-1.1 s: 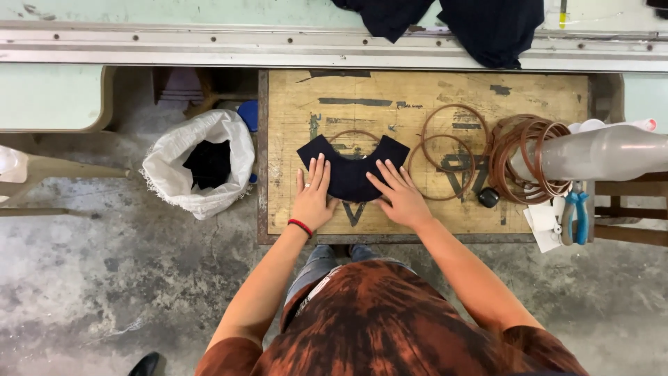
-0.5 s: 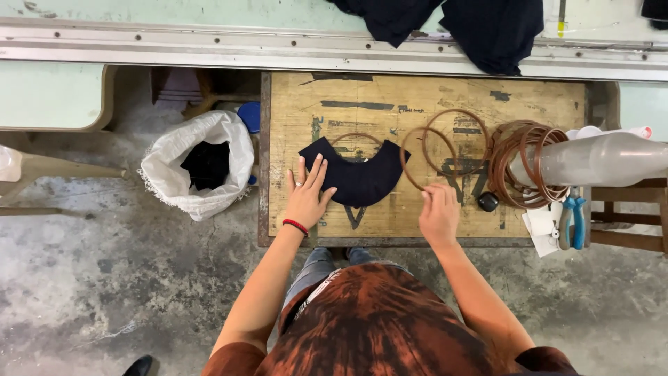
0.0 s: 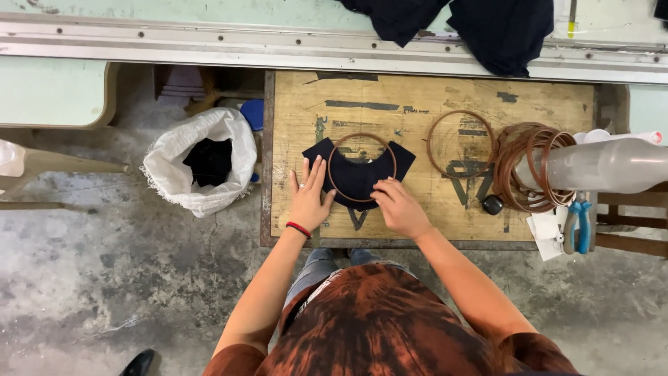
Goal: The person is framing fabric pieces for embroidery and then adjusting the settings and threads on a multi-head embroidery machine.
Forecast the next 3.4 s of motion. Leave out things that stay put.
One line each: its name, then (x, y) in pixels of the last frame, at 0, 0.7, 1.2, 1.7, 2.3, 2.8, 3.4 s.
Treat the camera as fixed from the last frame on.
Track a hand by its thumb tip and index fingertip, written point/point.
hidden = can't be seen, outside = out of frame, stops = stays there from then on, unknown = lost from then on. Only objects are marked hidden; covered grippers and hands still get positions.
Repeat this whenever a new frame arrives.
left hand: (335, 192)/(325, 161) (350, 154)/(344, 133) (351, 156)/(346, 135) (356, 155)/(345, 128) (355, 155)/(350, 126) (357, 153)/(358, 125) (346, 144)/(337, 140)
right hand: (377, 199)/(371, 192) (375, 155)/(384, 134) (371, 156)/(382, 134) (365, 159)/(381, 135) (366, 158)/(382, 134) (366, 158)/(382, 134) (375, 142)/(384, 139)

